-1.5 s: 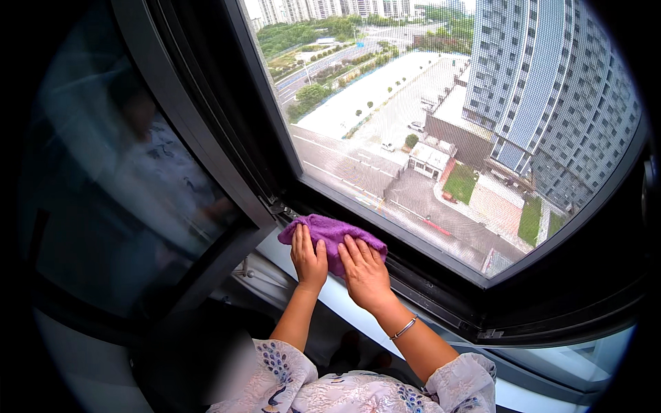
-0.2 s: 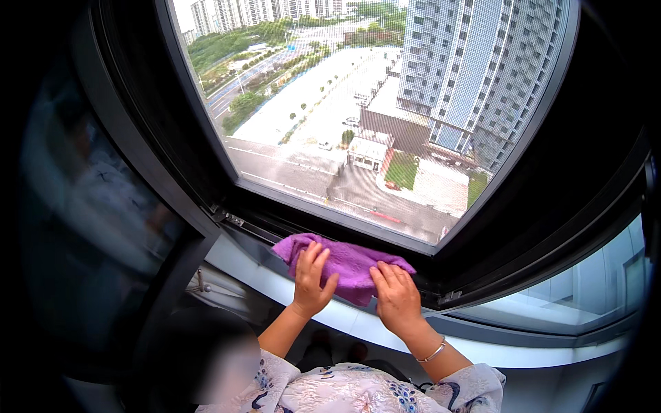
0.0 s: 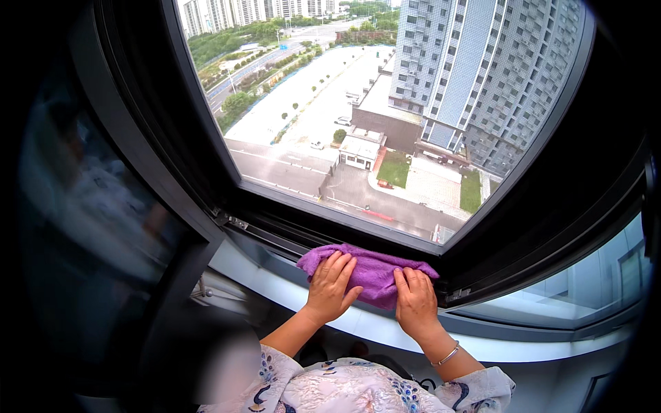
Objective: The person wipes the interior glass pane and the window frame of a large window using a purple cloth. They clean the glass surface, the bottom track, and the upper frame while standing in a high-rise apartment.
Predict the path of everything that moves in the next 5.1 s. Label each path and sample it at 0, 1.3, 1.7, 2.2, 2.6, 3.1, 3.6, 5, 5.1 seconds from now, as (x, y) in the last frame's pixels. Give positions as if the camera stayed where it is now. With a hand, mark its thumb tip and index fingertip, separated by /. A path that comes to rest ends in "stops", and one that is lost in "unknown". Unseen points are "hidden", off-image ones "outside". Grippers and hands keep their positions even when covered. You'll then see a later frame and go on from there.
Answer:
purple cloth: (369, 274) (400, 282) (372, 268) (295, 240) (311, 248) (281, 237) (285, 237) (354, 264) (367, 269)
left hand: (359, 288)/(353, 261) (390, 301)/(397, 271) (363, 277)/(370, 256) (285, 242)/(286, 225) (312, 257)/(290, 231) (275, 225)/(262, 206) (248, 215)/(250, 211) (340, 247)/(331, 218) (359, 257)/(355, 228)
right hand: (402, 291)/(399, 270) (423, 294)/(426, 281) (393, 278)/(394, 265) (304, 255)/(305, 240) (337, 271)/(334, 251) (299, 249)/(294, 234) (312, 266)/(308, 240) (386, 279)/(385, 275) (404, 284)/(404, 280)

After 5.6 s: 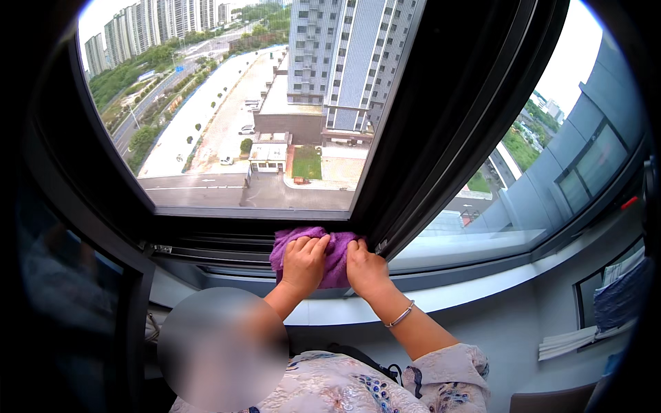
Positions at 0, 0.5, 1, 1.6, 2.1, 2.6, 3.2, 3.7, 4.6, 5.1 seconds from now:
purple cloth: (322, 254) (300, 267) (312, 265) (302, 249) (254, 253) (266, 256) (283, 227) (245, 230) (200, 231) (202, 232)
left hand: (324, 254)/(328, 237) (285, 274)/(288, 262) (302, 276)/(302, 254) (303, 259)/(290, 232) (236, 260)/(227, 238) (228, 266)/(227, 256) (280, 237)/(274, 214) (237, 228)/(231, 213) (176, 226)/(168, 216) (172, 222)/(154, 213)
right hand: (352, 257)/(355, 252) (336, 277)/(334, 270) (348, 274)/(346, 267) (315, 262)/(328, 236) (278, 259)/(277, 236) (310, 252)/(306, 245) (302, 236)/(298, 217) (277, 240)/(264, 218) (228, 228)/(218, 219) (231, 233)/(217, 220)

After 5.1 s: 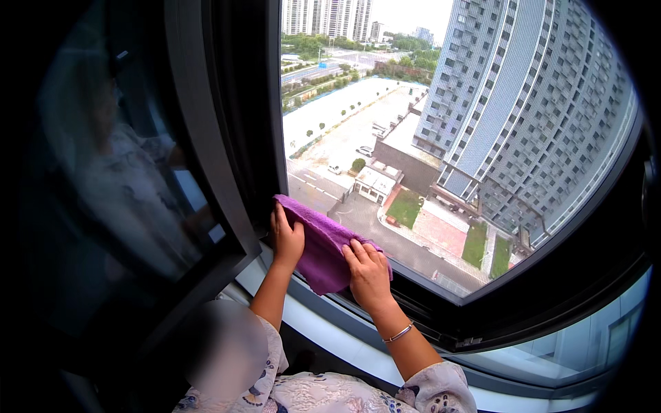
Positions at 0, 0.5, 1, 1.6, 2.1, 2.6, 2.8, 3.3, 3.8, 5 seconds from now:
purple cloth: (324, 248) (324, 248) (330, 253) (372, 271) (413, 296) (410, 296) (404, 296) (411, 302) (352, 270) (331, 255)
left hand: (296, 220)/(282, 202) (306, 217)/(294, 202) (313, 226)/(300, 207) (354, 259)/(347, 237) (399, 297)/(404, 273) (391, 296)/(400, 274) (387, 295)/(397, 273) (393, 299)/(402, 275) (330, 251)/(325, 225) (295, 219)/(285, 199)
right hand: (354, 265)/(347, 247) (347, 264)/(342, 246) (358, 269)/(350, 252) (396, 292)/(396, 272) (420, 322)/(447, 300) (436, 307)/(452, 299) (417, 306)/(434, 289) (427, 319)/(450, 299) (377, 290)/(384, 263) (356, 283)/(364, 252)

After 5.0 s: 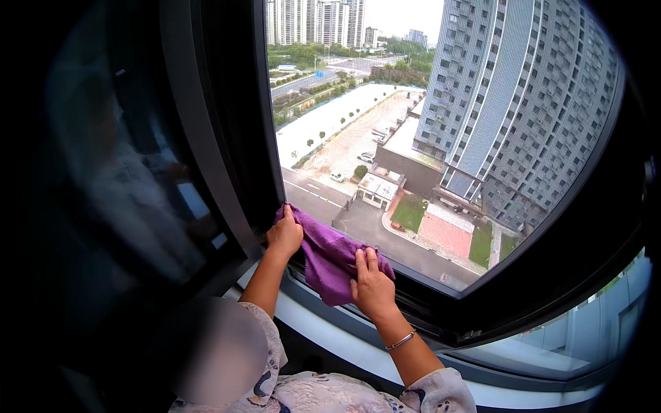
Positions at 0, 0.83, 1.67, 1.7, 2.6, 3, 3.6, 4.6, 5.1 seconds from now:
purple cloth: (329, 256) (397, 293) (416, 302) (416, 302) (387, 282) (372, 274) (371, 271) (326, 255) (394, 290)
left hand: (293, 224)/(284, 205) (378, 283)/(382, 259) (405, 303)/(411, 273) (404, 303)/(411, 272) (364, 278)/(357, 248) (351, 261)/(345, 241) (320, 226)/(320, 220) (302, 223)/(296, 211) (378, 273)/(380, 260)
right hand: (355, 282)/(361, 252) (411, 310)/(433, 285) (442, 305)/(451, 294) (443, 304)/(451, 296) (391, 291)/(397, 266) (357, 273)/(358, 248) (414, 303)/(424, 274) (349, 278)/(358, 249) (421, 307)/(431, 284)

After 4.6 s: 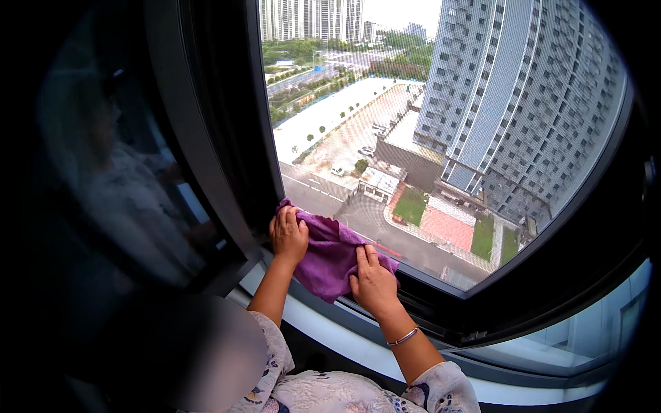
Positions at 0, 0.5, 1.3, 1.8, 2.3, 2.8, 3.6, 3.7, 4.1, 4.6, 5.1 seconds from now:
purple cloth: (329, 253) (401, 289) (407, 303) (399, 308) (399, 310) (395, 305) (399, 310) (402, 309) (404, 310) (401, 297) (401, 301)
left hand: (304, 221)/(298, 208) (383, 272)/(385, 259) (380, 288)/(386, 283) (364, 298)/(376, 287) (362, 309)/(366, 297) (361, 308)/(357, 303) (362, 272)/(358, 261) (374, 295)/(373, 279) (378, 288)/(381, 284) (374, 274)/(381, 271) (378, 296)/(383, 279)
right hand: (353, 277)/(362, 247) (427, 306)/(437, 282) (434, 333)/(444, 314) (436, 336)/(439, 322) (426, 336)/(432, 320) (414, 326)/(417, 316) (440, 305)/(442, 301) (442, 302)/(444, 298) (433, 317)/(437, 309) (427, 307)/(431, 302) (418, 315)/(424, 301)

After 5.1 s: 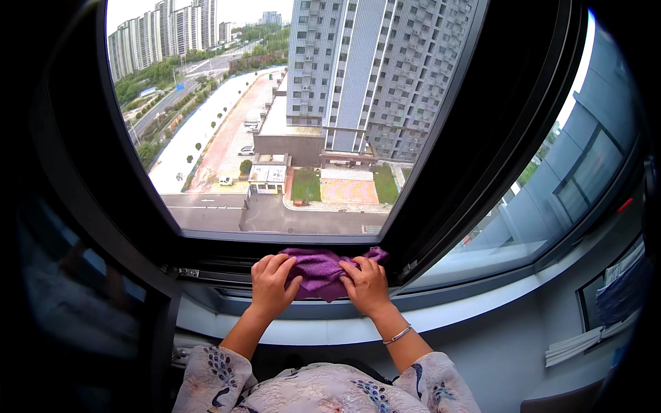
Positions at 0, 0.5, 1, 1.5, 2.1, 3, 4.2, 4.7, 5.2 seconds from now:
purple cloth: (321, 273) (331, 272) (322, 274) (322, 274) (322, 274) (322, 274) (322, 274) (330, 274) (299, 285)
left hand: (298, 278)/(294, 260) (322, 287)/(317, 265) (270, 251)/(262, 239) (270, 250)/(262, 241) (270, 250)/(261, 242) (244, 230)/(237, 220) (209, 216)/(197, 199) (285, 278)/(284, 270) (226, 274)/(227, 268)
right hand: (344, 277)/(343, 262) (352, 282)/(353, 265) (366, 239)/(372, 235) (362, 233)/(373, 225) (354, 226)/(368, 221) (415, 112)/(463, 82) (384, 184)/(395, 153) (375, 283)/(373, 274) (360, 296)/(367, 289)

